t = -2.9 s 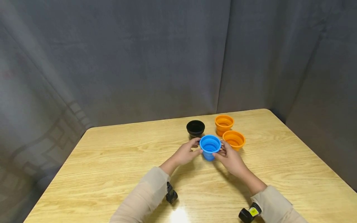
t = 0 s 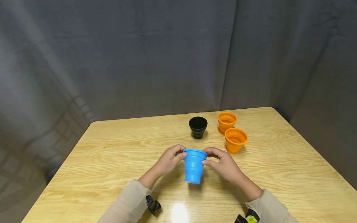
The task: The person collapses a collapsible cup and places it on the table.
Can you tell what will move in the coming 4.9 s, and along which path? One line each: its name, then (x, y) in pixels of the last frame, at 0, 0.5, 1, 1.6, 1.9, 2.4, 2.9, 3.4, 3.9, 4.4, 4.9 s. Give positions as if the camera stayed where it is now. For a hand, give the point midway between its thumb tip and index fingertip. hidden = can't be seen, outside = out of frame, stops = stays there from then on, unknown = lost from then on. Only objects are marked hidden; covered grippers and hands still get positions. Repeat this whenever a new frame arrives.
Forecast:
left hand: (189, 156) (188, 160) (191, 159) (190, 163) (189, 162) (190, 155) (191, 152) (189, 156) stops

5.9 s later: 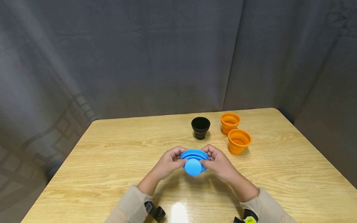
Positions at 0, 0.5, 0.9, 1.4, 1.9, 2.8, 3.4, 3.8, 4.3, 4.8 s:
blue collapsible cup: (194, 162) (193, 162) (192, 162) (191, 161) (190, 161) (189, 162) (190, 162) (189, 160) (188, 158) (190, 157)
left hand: (191, 159) (189, 159) (188, 157) (188, 157) (186, 158) (184, 161) (186, 161) (185, 159) stops

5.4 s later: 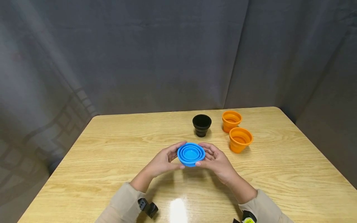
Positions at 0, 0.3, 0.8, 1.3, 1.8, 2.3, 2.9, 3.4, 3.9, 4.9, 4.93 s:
blue collapsible cup: (191, 154) (190, 154) (187, 154) (173, 152) (163, 151) (153, 151) (149, 152) (148, 154) (147, 156) stops
left hand: (188, 155) (190, 155) (187, 154) (174, 152) (164, 151) (154, 151) (149, 152) (149, 154) stops
right hand: (199, 154) (198, 154) (202, 153) (223, 145) (246, 135) (255, 134) (249, 134) (247, 135) stops

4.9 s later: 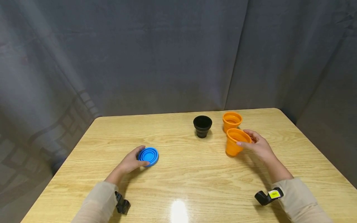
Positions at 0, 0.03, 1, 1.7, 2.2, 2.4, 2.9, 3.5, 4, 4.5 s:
orange collapsible cup: (237, 142) (237, 142) (222, 147) (212, 154) (204, 161) (202, 164) (198, 169) (197, 172) (193, 174) (194, 178)
left hand: (148, 155) (148, 155) (155, 152) (175, 154) (188, 157) (191, 160) (192, 167) (190, 168) (187, 165) (189, 169)
right hand: (245, 136) (245, 136) (230, 141) (220, 147) (212, 153) (209, 156) (204, 160) (206, 161) (203, 166) (205, 172)

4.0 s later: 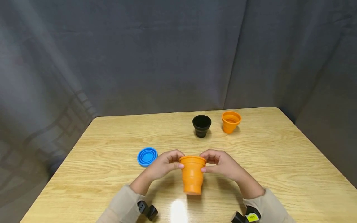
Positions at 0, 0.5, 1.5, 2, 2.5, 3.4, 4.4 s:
orange collapsible cup: (192, 174) (193, 178) (190, 163) (191, 161) (192, 161) (191, 169) (191, 170)
left hand: (187, 165) (188, 169) (187, 158) (188, 158) (187, 159) (188, 166) (189, 166)

